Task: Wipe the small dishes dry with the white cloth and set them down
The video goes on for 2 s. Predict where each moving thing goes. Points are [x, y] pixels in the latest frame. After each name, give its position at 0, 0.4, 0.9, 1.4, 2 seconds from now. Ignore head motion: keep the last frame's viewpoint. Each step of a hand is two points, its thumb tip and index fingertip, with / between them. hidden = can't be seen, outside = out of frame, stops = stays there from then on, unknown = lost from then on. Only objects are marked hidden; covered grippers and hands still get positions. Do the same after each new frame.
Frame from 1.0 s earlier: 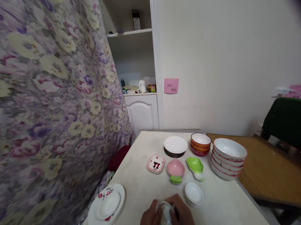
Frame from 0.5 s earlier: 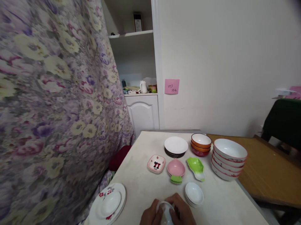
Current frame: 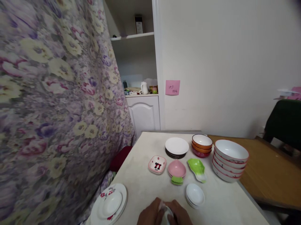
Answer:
white cloth: hidden [163, 211] [163, 206] stops
right hand: [168, 213]/[163, 206] [170, 211]/[166, 205] [169, 208]/[165, 209] [170, 207]/[167, 212] [169, 208]/[169, 213]

